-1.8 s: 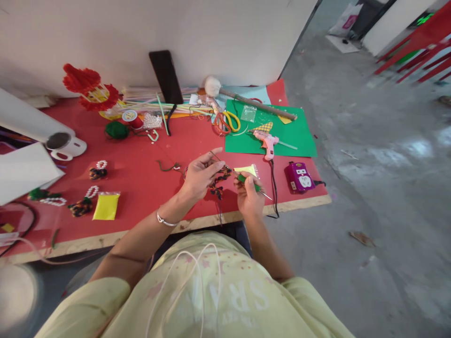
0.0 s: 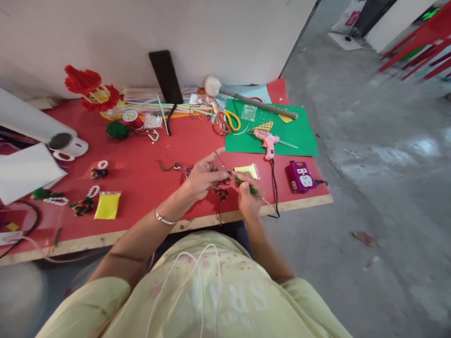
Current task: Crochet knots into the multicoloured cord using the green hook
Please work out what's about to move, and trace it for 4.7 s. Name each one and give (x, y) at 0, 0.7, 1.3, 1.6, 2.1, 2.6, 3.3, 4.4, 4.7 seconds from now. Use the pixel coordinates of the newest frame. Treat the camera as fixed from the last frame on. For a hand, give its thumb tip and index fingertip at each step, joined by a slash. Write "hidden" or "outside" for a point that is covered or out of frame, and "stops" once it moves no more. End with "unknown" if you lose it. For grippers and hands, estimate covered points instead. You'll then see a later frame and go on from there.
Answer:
green crochet hook: (248, 187) (250, 191) (262, 197) (269, 193) (261, 190) (243, 187) (242, 184) (249, 179) (250, 179)
multicoloured crocheted cord: (221, 189) (213, 190) (210, 191) (214, 191) (214, 189) (213, 189) (210, 190) (211, 185) (212, 185)
left hand: (232, 175)/(225, 150) (225, 177)/(226, 154) (218, 180)/(229, 163) (224, 181)/(233, 166) (226, 176)/(231, 163) (227, 176)/(228, 160) (225, 171)/(225, 156) (220, 167)/(221, 158) (221, 168)/(222, 158)
right hand: (243, 179)/(237, 176) (238, 189)/(238, 184) (245, 198)/(246, 192) (258, 193)/(252, 187) (249, 187)/(245, 182) (231, 178)/(226, 170) (232, 174)/(226, 171) (267, 178)/(242, 173) (269, 179)/(242, 174)

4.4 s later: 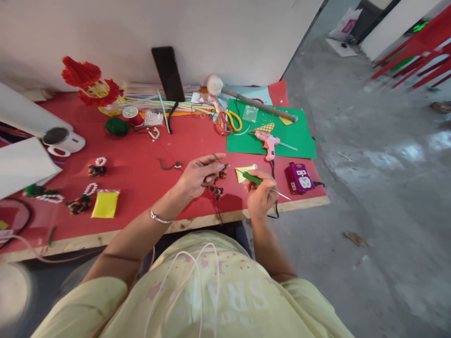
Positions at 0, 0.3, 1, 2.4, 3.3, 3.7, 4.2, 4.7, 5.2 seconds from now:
green crochet hook: (254, 179) (254, 180) (249, 174) (219, 94) (220, 92) (218, 90) (219, 91) (224, 98) (226, 101)
multicoloured crocheted cord: (216, 185) (216, 185) (221, 186) (201, 138) (200, 138) (204, 142) (202, 144) (205, 144) (207, 146)
left hand: (225, 167)/(225, 158) (227, 168)/(227, 158) (232, 171)/(231, 156) (197, 103)/(196, 115) (198, 102)/(195, 117) (201, 108)/(199, 120) (199, 108)/(197, 120) (203, 109)/(200, 125) (206, 113)/(203, 127)
right hand: (272, 179)/(247, 174) (274, 180)/(247, 174) (244, 168)/(241, 165) (208, 119)/(204, 121) (207, 120)/(206, 122) (209, 120)/(209, 126) (207, 120)/(209, 127) (208, 120)/(210, 128) (211, 124)/(212, 130)

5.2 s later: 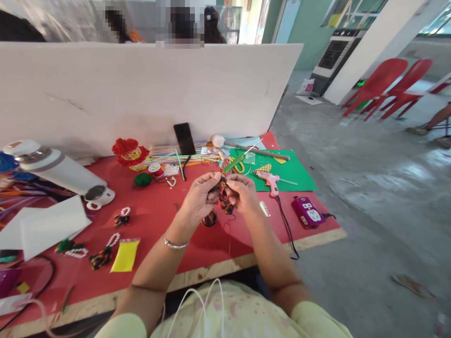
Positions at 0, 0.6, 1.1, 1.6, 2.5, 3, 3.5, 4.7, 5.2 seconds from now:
green crochet hook: (234, 163) (237, 165) (240, 167) (253, 195) (256, 203) (257, 201) (260, 212) (259, 218) (256, 220)
multicoloured crocheted cord: (224, 195) (225, 197) (226, 198) (226, 204) (229, 203) (231, 214) (235, 203) (230, 212) (231, 218)
left hand: (223, 175)/(220, 181) (225, 176)/(221, 183) (226, 176)/(222, 184) (232, 183)/(230, 188) (232, 196)/(228, 175) (231, 203)/(233, 181) (234, 197)/(230, 175) (235, 205)/(233, 182) (235, 204)/(230, 181)
right hand: (226, 180)/(226, 182) (227, 180)/(227, 185) (227, 180)/(227, 185) (235, 189)/(233, 185) (245, 191)/(239, 190) (250, 192)/(243, 198) (242, 201)/(235, 198) (242, 210)/(235, 206) (241, 209)/(234, 204)

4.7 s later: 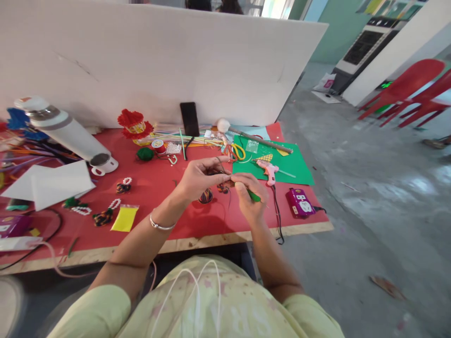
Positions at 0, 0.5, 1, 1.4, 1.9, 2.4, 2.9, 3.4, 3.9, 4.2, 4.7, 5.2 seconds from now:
green crochet hook: (250, 193) (247, 195) (248, 198) (254, 198) (259, 198) (260, 199) (251, 193) (242, 198) (249, 185) (252, 184) (248, 199) (247, 192)
multicoloured crocheted cord: (224, 186) (225, 192) (223, 196) (209, 197) (209, 201) (210, 203) (215, 202) (219, 199) (214, 197) (214, 197) (221, 200) (221, 202)
left hand: (230, 179)/(231, 159) (230, 179)/(229, 159) (225, 180)/(228, 166) (221, 185)/(226, 173) (220, 191)/(229, 180) (218, 196)/(233, 186) (229, 193)/(238, 182) (232, 183)/(229, 169) (225, 186)/(229, 180) (224, 186)/(225, 180) (222, 187)/(225, 181) (224, 191)/(231, 183)
right hand: (236, 185)/(230, 180) (235, 184)/(229, 179) (234, 195)/(231, 183) (235, 203)/(232, 190) (241, 204)/(235, 194) (243, 207)/(235, 197) (250, 195)/(237, 189) (228, 191)/(229, 184) (242, 178)/(237, 181) (240, 182)/(233, 181) (230, 199)/(226, 190) (247, 185)/(234, 189)

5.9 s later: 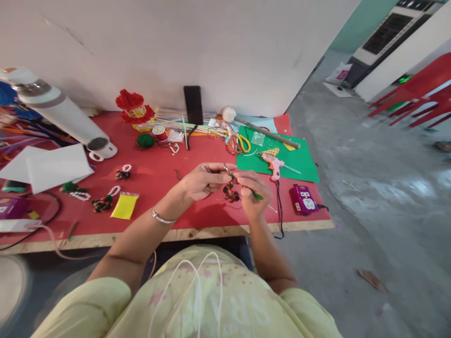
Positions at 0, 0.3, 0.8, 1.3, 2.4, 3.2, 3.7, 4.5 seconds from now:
green crochet hook: (252, 192) (258, 195) (266, 195) (248, 196) (272, 203) (250, 201) (255, 198) (262, 188)
multicoloured crocheted cord: (230, 192) (214, 196) (213, 196) (229, 194) (214, 204) (226, 197) (231, 194) (230, 199)
left hand: (232, 181)/(236, 170) (230, 183)/(233, 175) (228, 187)/(233, 178) (237, 181)/(236, 165) (226, 198)/(233, 191) (236, 184)/(235, 167) (239, 186)/(239, 171) (238, 188)/(239, 178)
right hand: (239, 193)/(235, 181) (242, 199)/(239, 186) (248, 200)/(242, 190) (235, 188)/(234, 182) (252, 214)/(246, 201) (236, 195)/(236, 185) (247, 196)/(243, 183) (263, 185)/(247, 187)

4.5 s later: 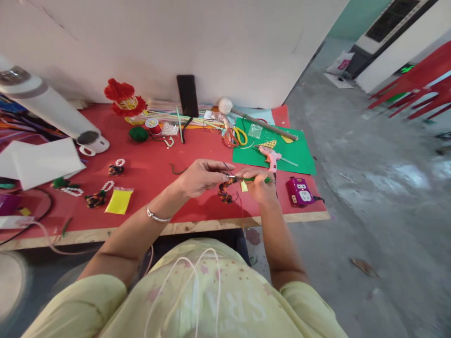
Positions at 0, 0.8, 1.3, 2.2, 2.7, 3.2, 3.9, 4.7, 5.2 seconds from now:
green crochet hook: (256, 179) (244, 195) (248, 192) (255, 191) (254, 193) (262, 194) (269, 191) (248, 196) (260, 195)
multicoloured crocheted cord: (224, 192) (226, 178) (229, 190) (230, 184) (233, 193) (225, 193) (222, 196) (230, 189) (219, 194)
left hand: (232, 180)/(234, 170) (231, 170)/(229, 162) (232, 176)/(233, 168) (237, 179)/(236, 167) (238, 178)/(237, 166) (234, 181)/(236, 171) (233, 187)/(237, 180) (236, 179)/(236, 167) (227, 185)/(233, 177)
right hand: (257, 176)/(242, 179) (228, 188)/(228, 176) (231, 194)/(232, 181) (241, 185)/(238, 177) (237, 184)/(241, 177) (241, 193)/(245, 184) (251, 191)/(249, 186) (237, 186)/(237, 178) (243, 195)/(242, 186)

